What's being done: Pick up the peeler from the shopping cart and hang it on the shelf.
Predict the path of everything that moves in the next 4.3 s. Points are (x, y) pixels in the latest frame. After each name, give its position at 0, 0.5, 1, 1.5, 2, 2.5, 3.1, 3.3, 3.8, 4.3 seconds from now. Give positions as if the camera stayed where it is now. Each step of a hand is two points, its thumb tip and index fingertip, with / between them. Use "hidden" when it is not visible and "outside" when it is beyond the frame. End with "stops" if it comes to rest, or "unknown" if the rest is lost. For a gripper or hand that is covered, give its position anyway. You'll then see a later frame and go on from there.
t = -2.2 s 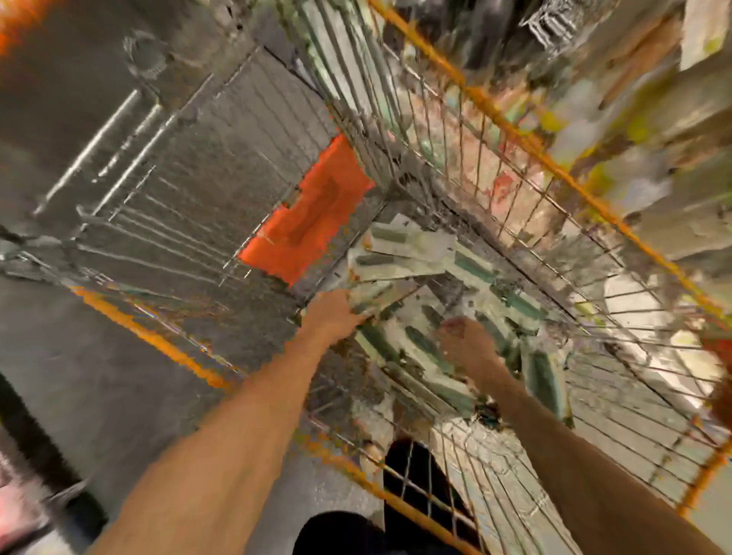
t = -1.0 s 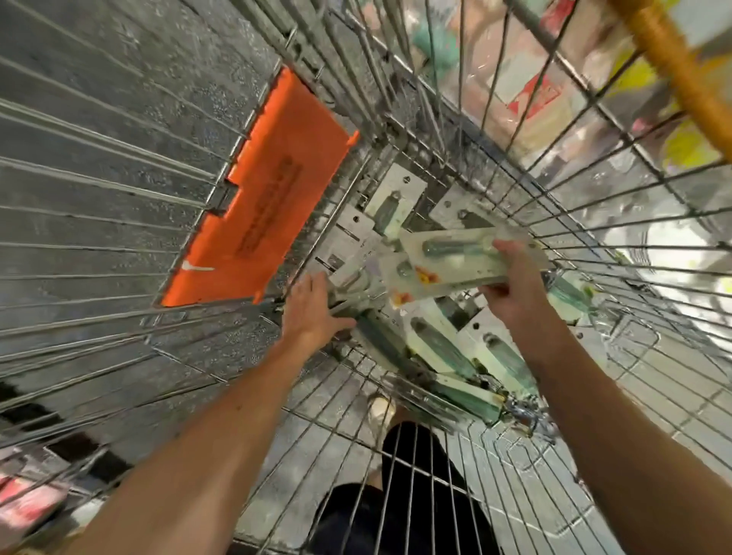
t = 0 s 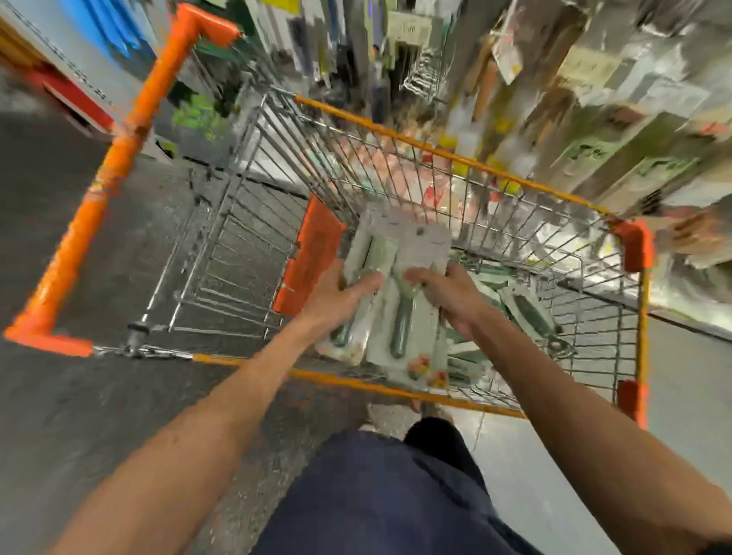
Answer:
carded green loop-head peeler: (360, 286) (335, 417) hidden hidden hidden hidden hidden hidden hidden hidden
carded green Y-peeler: (409, 298) outside hidden hidden hidden hidden hidden hidden hidden hidden
carded green Y-peeler: (437, 338) outside hidden hidden hidden hidden hidden hidden hidden hidden
left hand: (380, 279)/(370, 273) (385, 432)/(353, 377) unknown
right hand: (405, 276)/(405, 270) (459, 437)/(465, 414) unknown

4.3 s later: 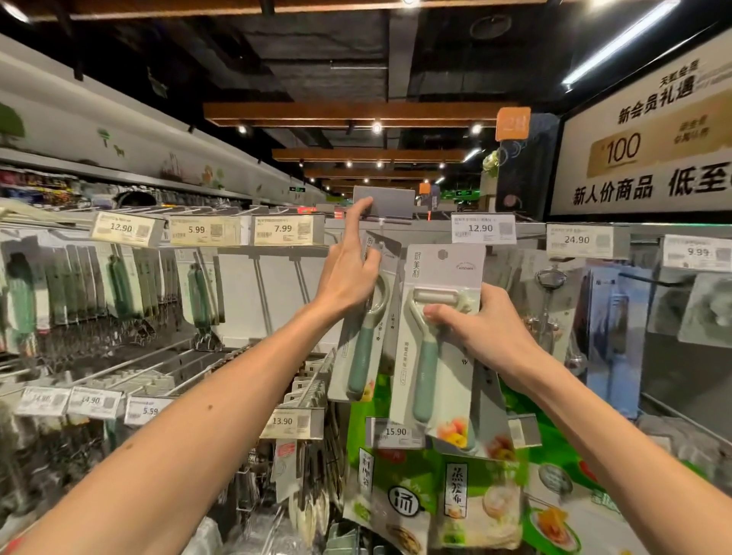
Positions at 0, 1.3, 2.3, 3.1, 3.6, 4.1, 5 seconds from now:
carded green loop-head peeler: (368, 326) hidden (388, 297) stops
carded green Y-peeler: (437, 346) (415, 383) (285, 431) (392, 391) (233, 344) (159, 317) (169, 317)
carded green Y-peeler: (489, 406) (463, 459) (359, 437) (502, 386) (351, 340) (300, 298) (301, 301)
left hand: (372, 250)/(373, 198) (458, 360)/(398, 273) (303, 369)/(296, 343) (446, 315)/(441, 328) (279, 272)/(259, 240) (265, 263)/(251, 192) (265, 267)/(251, 193)
right hand: (425, 309)/(423, 293) (461, 306)/(417, 323) (345, 393)/(345, 355) (484, 328)/(486, 309) (336, 303)/(343, 282) (286, 257)/(301, 241) (296, 251)/(314, 239)

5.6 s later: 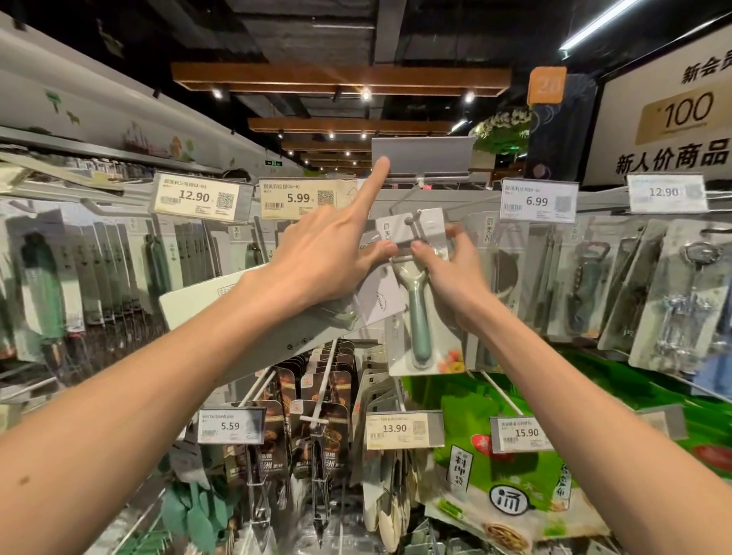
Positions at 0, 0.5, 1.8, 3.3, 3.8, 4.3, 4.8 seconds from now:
carded green Y-peeler: (286, 320) (366, 324) (401, 280) hidden hidden hidden hidden
carded green Y-peeler: (420, 294) (427, 230) hidden hidden hidden hidden hidden
left hand: (397, 242)/(378, 147) (404, 220)/(376, 152) (378, 290)/(379, 252) unknown
right hand: (414, 240)/(428, 230) (414, 294)/(447, 267) (409, 282)/(429, 247) unknown

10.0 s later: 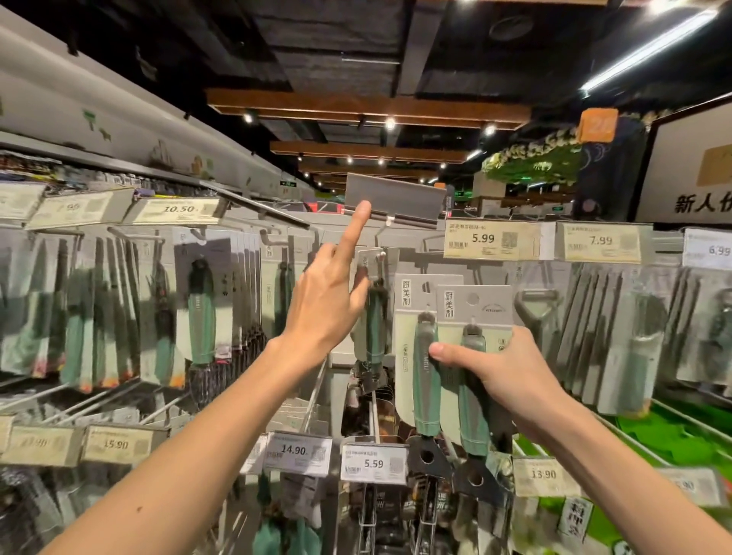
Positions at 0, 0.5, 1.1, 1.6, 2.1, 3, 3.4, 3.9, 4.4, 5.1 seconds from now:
carded green tool with metal head: (423, 372) (393, 360) (372, 328) (377, 333) hidden hidden hidden hidden hidden hidden
carded green tool with metal head: (475, 383) (448, 372) (453, 386) (443, 403) (401, 346) (378, 325) (378, 334) (378, 334) hidden hidden
left hand: (367, 272)/(354, 196) (400, 284)/(376, 197) (380, 262)/(373, 183) (368, 278)/(365, 204) (384, 288)/(372, 204) (371, 335)/(369, 301) (323, 383)/(326, 384) unknown
right hand: (431, 349)/(435, 331) (403, 334)/(404, 315) (414, 341)/(421, 335) (429, 368)/(418, 348) (390, 299)/(381, 300) (381, 342)/(397, 318) (404, 407)/(399, 388) unknown

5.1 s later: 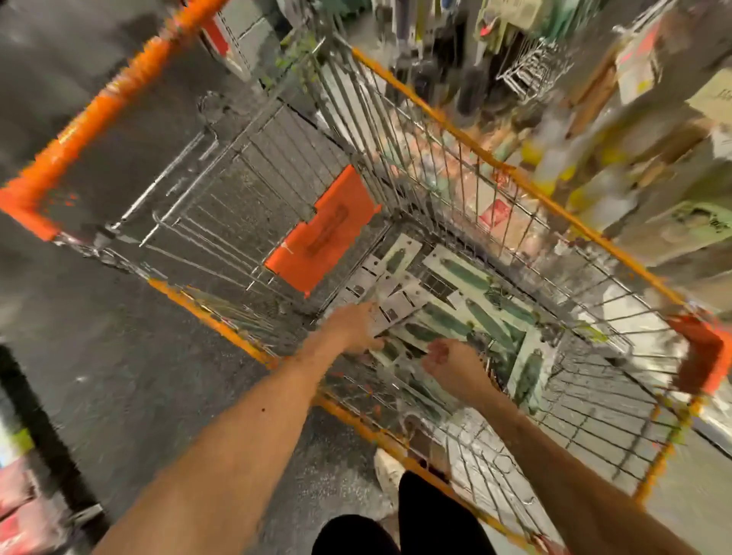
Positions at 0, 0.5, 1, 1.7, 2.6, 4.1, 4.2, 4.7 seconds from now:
carded green straight peeler: hidden (368, 292) (370, 292) (366, 283) (5, 437) hidden hidden hidden
pair of white peeler packs: (397, 307) (397, 307) (387, 306) (406, 291) (120, 515) hidden hidden hidden
left hand: (385, 341)/(372, 300) (382, 300)/(351, 286) (377, 302)/(363, 293) (390, 263)/(373, 273) (29, 419)/(78, 401) unknown
right hand: (421, 361)/(424, 356) (391, 305)/(407, 315) (387, 296)/(395, 295) (405, 268)/(402, 273) (65, 500)/(108, 417) unknown

